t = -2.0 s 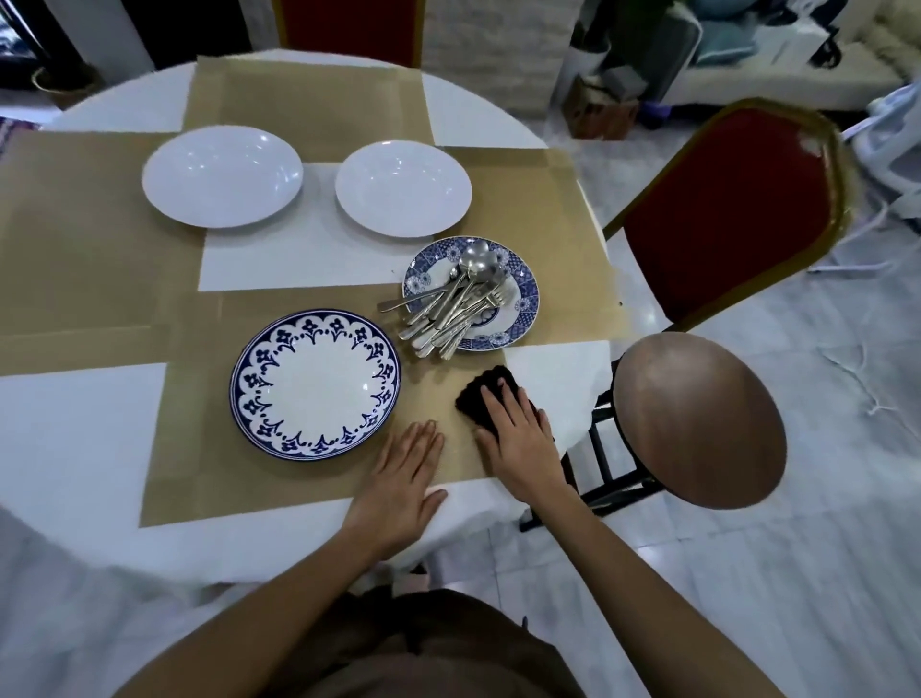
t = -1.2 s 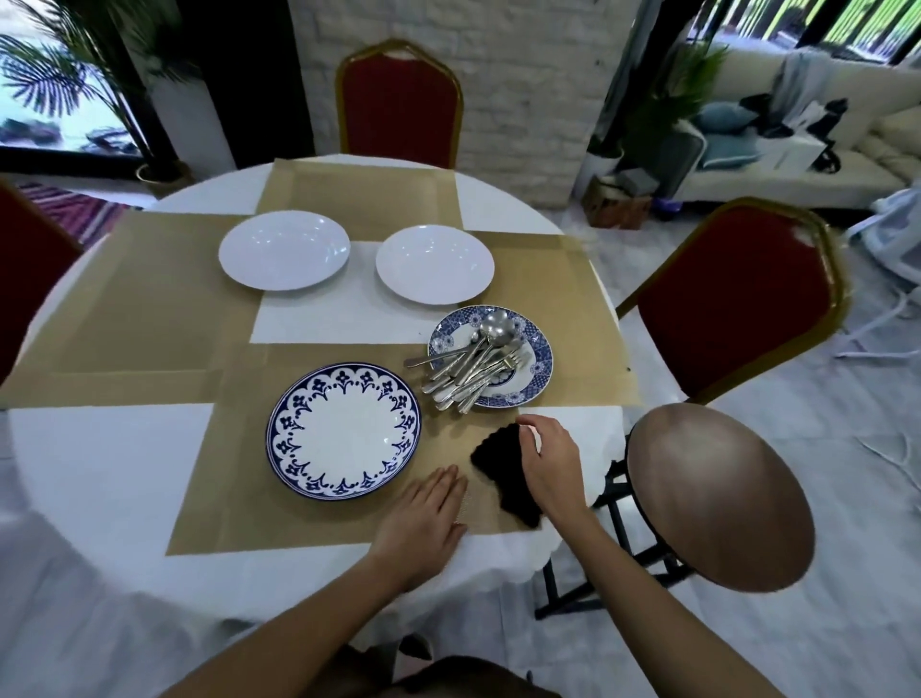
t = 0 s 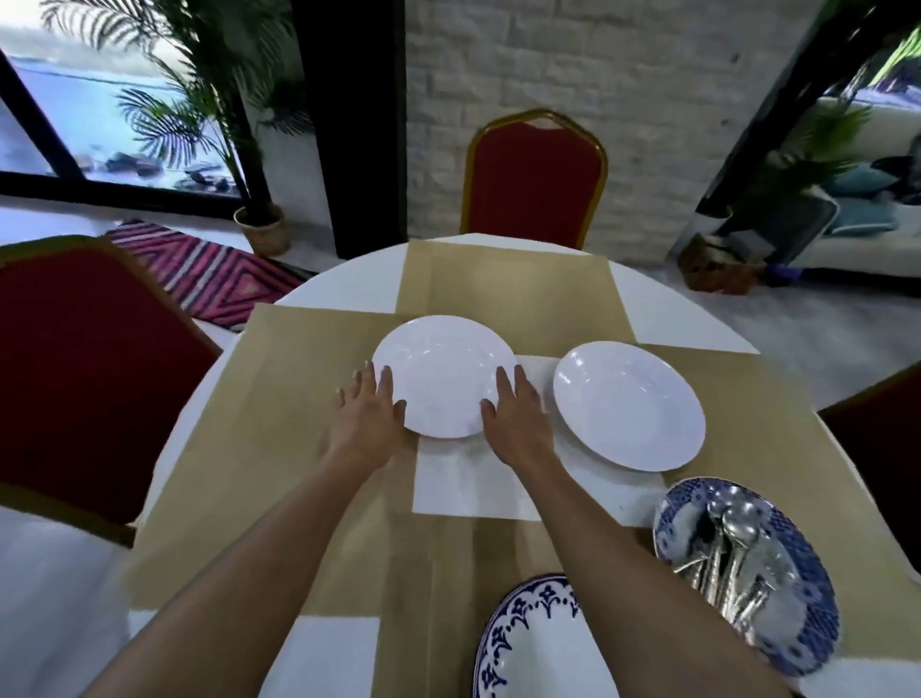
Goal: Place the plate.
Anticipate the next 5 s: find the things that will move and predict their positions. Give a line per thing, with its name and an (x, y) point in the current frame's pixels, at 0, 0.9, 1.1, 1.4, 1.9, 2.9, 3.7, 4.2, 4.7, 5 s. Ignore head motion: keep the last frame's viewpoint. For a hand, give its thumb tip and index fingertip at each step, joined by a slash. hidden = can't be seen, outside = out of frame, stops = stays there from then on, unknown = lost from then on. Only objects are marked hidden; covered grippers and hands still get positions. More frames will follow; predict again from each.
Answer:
large white plate: (445, 374) (421, 377) (359, 382) (317, 408) (310, 397) stops
smaller white plate: (629, 406) (629, 406) (629, 406) (629, 406) (629, 406) (622, 406) (527, 298) (530, 288) stops
left hand: (399, 398)/(381, 363) (374, 392)/(351, 354) (312, 403)/(283, 366) (261, 435)/(232, 397) (353, 394)/(335, 355) (589, 413)/(577, 371) (499, 309)/(488, 275) (510, 292)/(496, 265) (613, 432)/(606, 394) (666, 535)/(654, 504)
right hand: (488, 396)/(503, 364) (465, 388)/(476, 352) (407, 388)/(417, 349) (358, 410)/(372, 371) (438, 389)/(450, 354) (663, 418)/(677, 382) (561, 301)/(575, 276) (565, 293)/(575, 270) (667, 398)/(670, 366) (740, 501)/(741, 470)

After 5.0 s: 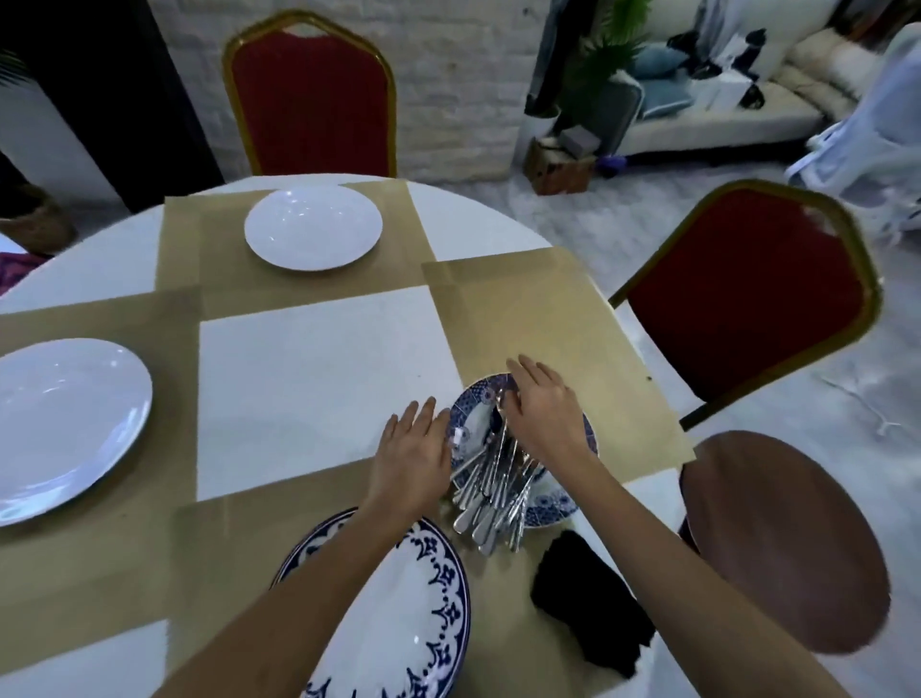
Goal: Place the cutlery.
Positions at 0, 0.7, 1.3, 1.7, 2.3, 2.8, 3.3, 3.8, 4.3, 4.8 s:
silver spoon: hidden hidden hidden (495, 440) (292, 516) (171, 665) (161, 688) (180, 683) (180, 691) (177, 693)
silver fork: hidden hidden hidden (552, 490) (407, 497) (230, 660) (219, 684) outside (222, 678) (212, 695)
left hand: (444, 441)/(443, 415) (489, 473)/(506, 445) (519, 448)/(496, 437) (508, 452)/(496, 456) (301, 539)/(298, 546) (168, 682)/(171, 689) outside outside outside/(182, 671) outside/(179, 669)
right hand: (508, 389)/(512, 360) (537, 454)/(526, 455) (541, 472)/(545, 463) (544, 471)/(559, 464) (400, 488)/(407, 476) (221, 627)/(222, 625) (212, 662)/(218, 655) (221, 675)/(224, 667) (226, 650)/(230, 636) (230, 656)/(225, 651)

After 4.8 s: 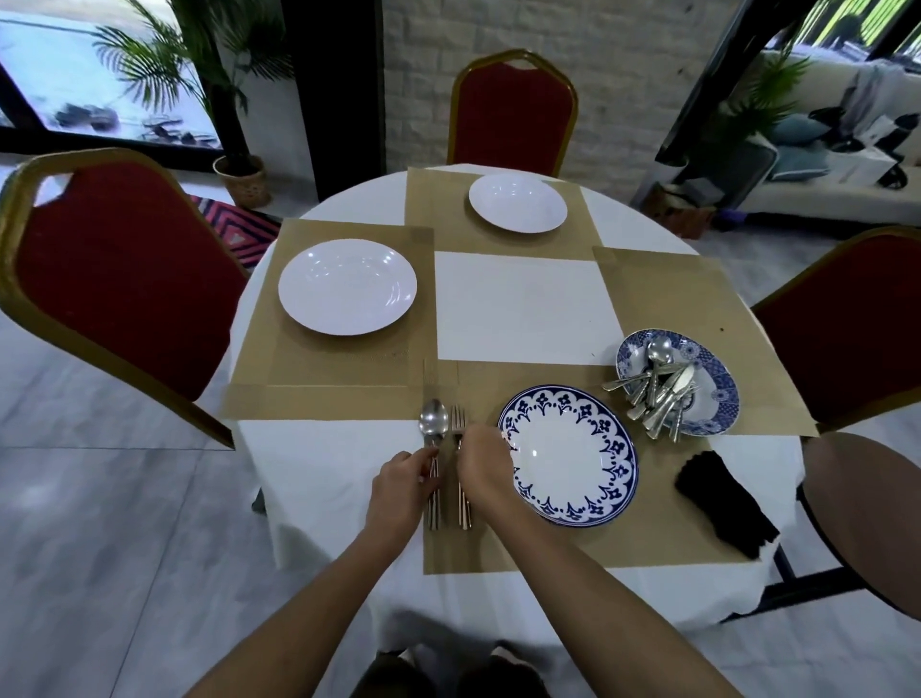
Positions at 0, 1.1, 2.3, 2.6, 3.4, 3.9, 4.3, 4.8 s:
white bowl with navy ornamental rim: (567, 455) (565, 455) (590, 459) stops
silver fork: (460, 465) (460, 446) stops
silver table knife: hidden hidden hidden hidden (640, 372) (479, 443) (492, 464) (492, 468)
left hand: (438, 474)/(438, 445) (496, 459)/(501, 444) (655, 406)/(663, 398) (661, 401)/(663, 393) (654, 395)/(647, 388) (500, 468)/(488, 451) (502, 487)/(497, 478) (514, 509)/(506, 489)
right hand: (476, 443)/(466, 445) (626, 479)/(622, 449) (710, 420)/(719, 407) (703, 421)/(713, 406) (697, 425)/(699, 403) (670, 525)/(678, 514) (605, 588)/(609, 557) (567, 604)/(568, 538)

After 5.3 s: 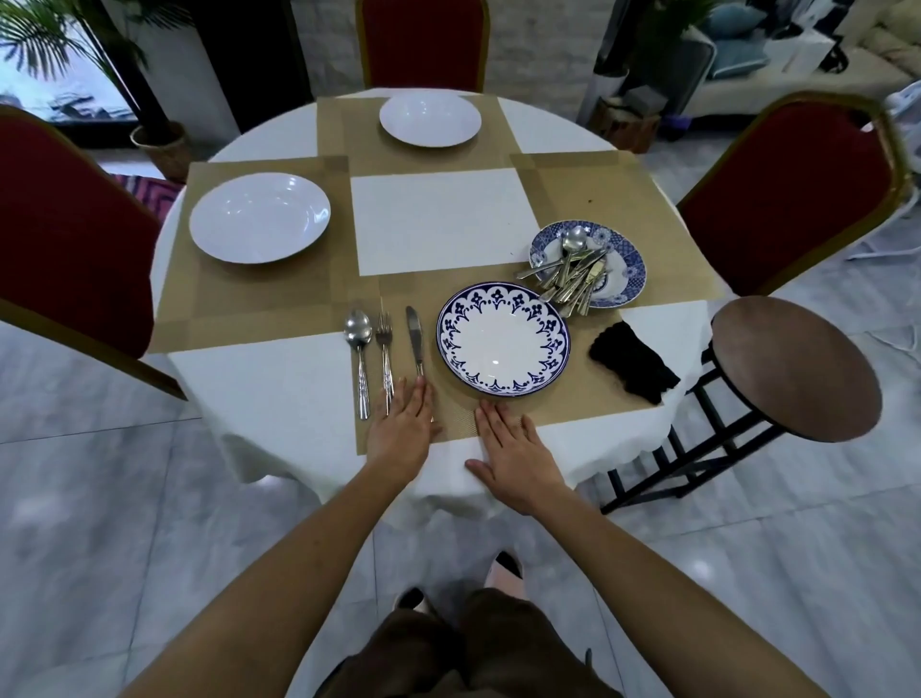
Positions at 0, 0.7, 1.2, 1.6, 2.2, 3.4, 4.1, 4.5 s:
silver spoon: hidden hidden hidden hidden hidden (563, 251) (558, 251) (452, 238)
silver fork: hidden hidden hidden hidden hidden hidden (606, 257) (501, 244)
left hand: (438, 416)/(425, 376) (436, 418)/(421, 375) (431, 374)/(440, 349) (499, 292)/(510, 283) (579, 263)/(566, 260) (556, 263)/(551, 266) (556, 258)/(554, 263) (433, 258)/(442, 270)
right hand: (470, 455)/(480, 403) (464, 455)/(480, 404) (521, 416)/(529, 423) (589, 325)/(598, 346) (616, 280)/(611, 285) (575, 265)/(590, 281) (599, 257)/(597, 267) (493, 256)/(488, 264)

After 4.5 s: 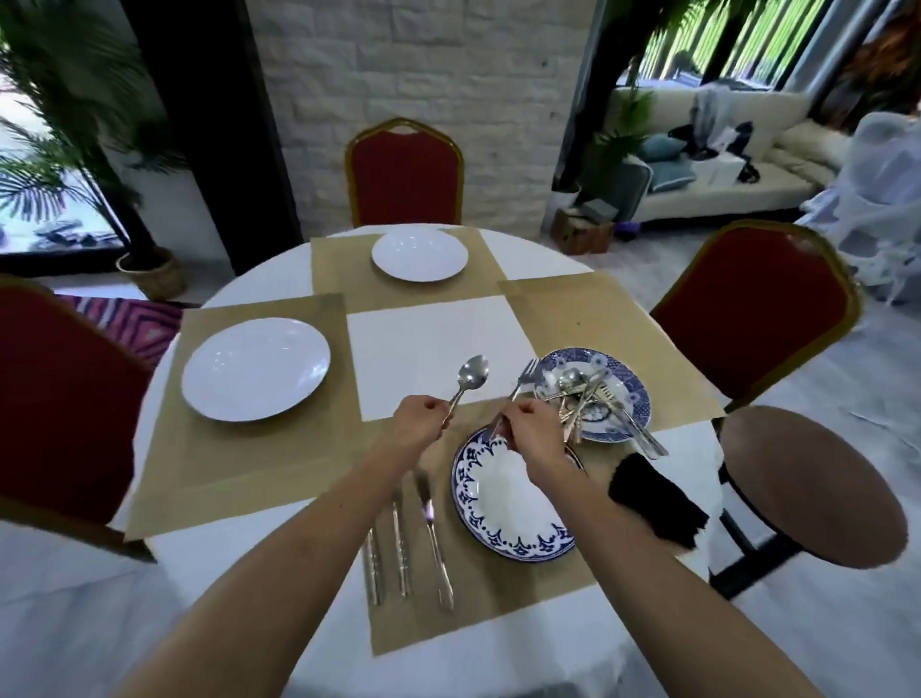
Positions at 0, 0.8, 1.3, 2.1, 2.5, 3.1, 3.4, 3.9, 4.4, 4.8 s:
silver spoon: (462, 390) (218, 385) (129, 340) (171, 273) (160, 260) (224, 287) (241, 298) stops
silver fork: (512, 396) (285, 393) (195, 356) (199, 303) (179, 298) (207, 299) (207, 302) (213, 300) (238, 312) (247, 314)
left hand: (443, 411)/(453, 423) (207, 403)/(218, 409) (115, 355)/(126, 362) (160, 282)/(166, 287) (157, 274)/(149, 274) (216, 297)/(221, 303) (237, 307)/(242, 311) (241, 306)/(246, 306) (239, 306)/(260, 302) (242, 306)/(264, 302)
right hand: (505, 407)/(502, 417) (275, 397)/(276, 403) (181, 365)/(181, 372) (189, 311)/(184, 317) (165, 305)/(162, 308) (194, 304)/(194, 305) (199, 308)/(195, 306) (207, 307)/(198, 301) (230, 318)/(229, 315) (238, 319)/(240, 322)

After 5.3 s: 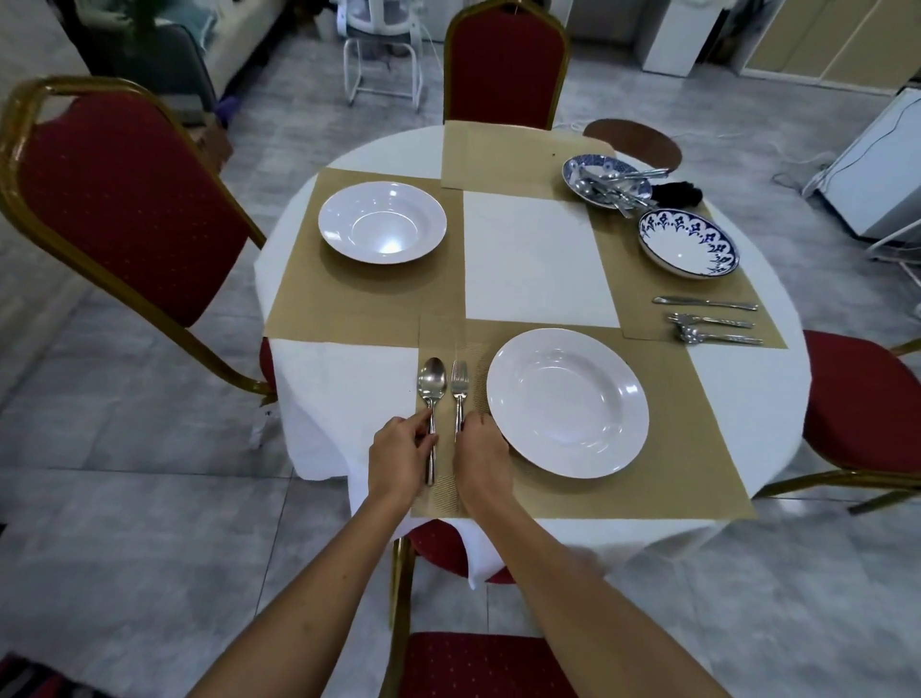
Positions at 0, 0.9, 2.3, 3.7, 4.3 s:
large white plate: (567, 402) (561, 399) (601, 401) stops
left hand: (432, 431)/(433, 403) (512, 515)/(487, 487) (441, 474)/(431, 427) (699, 437)/(666, 392) (741, 320)/(707, 291)
right hand: (473, 432)/(466, 424) (623, 432)/(644, 413) (461, 482)/(456, 456) (781, 415)/(763, 366) (788, 298)/(765, 267)

